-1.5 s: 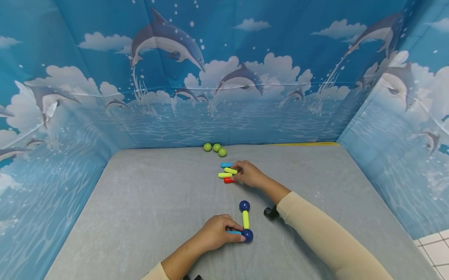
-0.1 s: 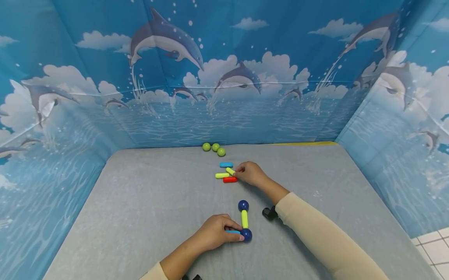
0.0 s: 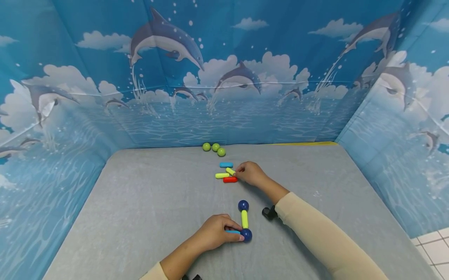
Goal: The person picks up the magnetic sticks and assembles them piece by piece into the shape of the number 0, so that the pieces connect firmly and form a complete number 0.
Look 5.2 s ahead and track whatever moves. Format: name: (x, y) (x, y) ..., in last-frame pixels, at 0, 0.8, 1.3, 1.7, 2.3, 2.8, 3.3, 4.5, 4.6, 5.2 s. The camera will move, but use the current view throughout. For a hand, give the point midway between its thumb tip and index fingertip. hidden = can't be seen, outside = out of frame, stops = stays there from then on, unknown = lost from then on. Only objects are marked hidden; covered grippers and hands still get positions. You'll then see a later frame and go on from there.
yellow-green magnetic stick: (231, 171) (237, 167) (243, 179) (243, 189) (242, 191) (242, 190) (240, 194) stops
right hand: (242, 175) (247, 167) (250, 175) (249, 183) (247, 186) (247, 184) (251, 174) (237, 154) (236, 154) (230, 152)

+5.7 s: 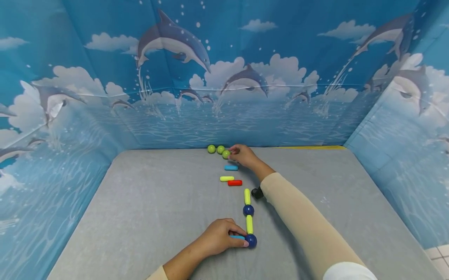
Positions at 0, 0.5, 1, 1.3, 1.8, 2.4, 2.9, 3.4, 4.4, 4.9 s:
green magnetic ball: (227, 155) (226, 154) (229, 154) (232, 156) (239, 166) (244, 177) (245, 185) stops
left hand: (255, 241) (255, 241) (255, 241) (255, 242) (255, 241) (255, 242) (255, 242) (255, 242) (256, 243) (249, 225)
right hand: (235, 154) (234, 155) (236, 155) (241, 156) (247, 166) (253, 177) (254, 185) stops

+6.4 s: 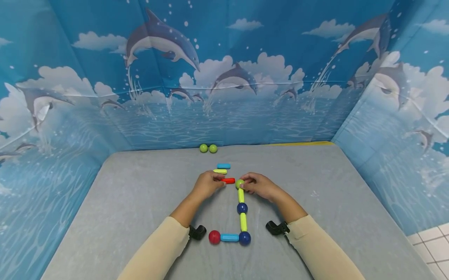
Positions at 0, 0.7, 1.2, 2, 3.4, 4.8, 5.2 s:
left hand: (232, 181) (232, 182) (232, 185) (231, 181) (205, 149) stops

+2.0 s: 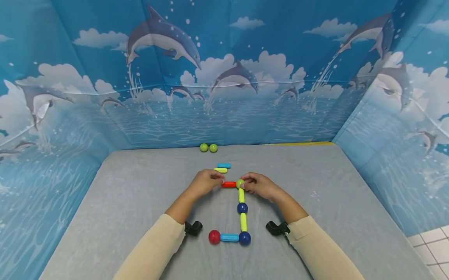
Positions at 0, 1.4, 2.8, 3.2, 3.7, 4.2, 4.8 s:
green magnetic ball: (204, 147) (204, 147) (204, 148) (202, 148) (201, 157) (213, 178) (216, 183)
left hand: (231, 180) (206, 148) (211, 146) (208, 147) (208, 155) (221, 176) (224, 182)

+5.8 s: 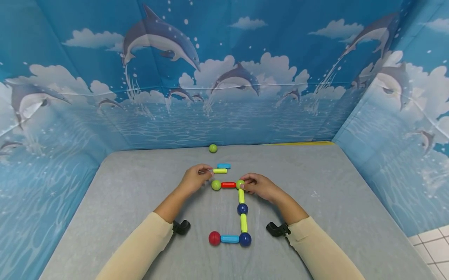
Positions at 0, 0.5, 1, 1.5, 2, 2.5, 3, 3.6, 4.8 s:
yellow-green magnetic stick: (220, 171) (220, 171) (221, 170) (220, 170) (218, 172) (212, 171) (204, 180) (207, 190) (214, 197)
left hand: (220, 171) (220, 166) (223, 168) (224, 170) (223, 173) (216, 174) (209, 182) (212, 194) (222, 199)

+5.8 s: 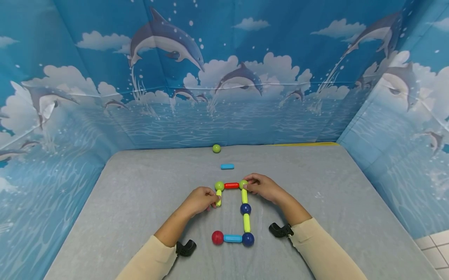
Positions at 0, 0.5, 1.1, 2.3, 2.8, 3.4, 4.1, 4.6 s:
left hand: (225, 200) (225, 200) (226, 201) (217, 174) (219, 151) (219, 146) stops

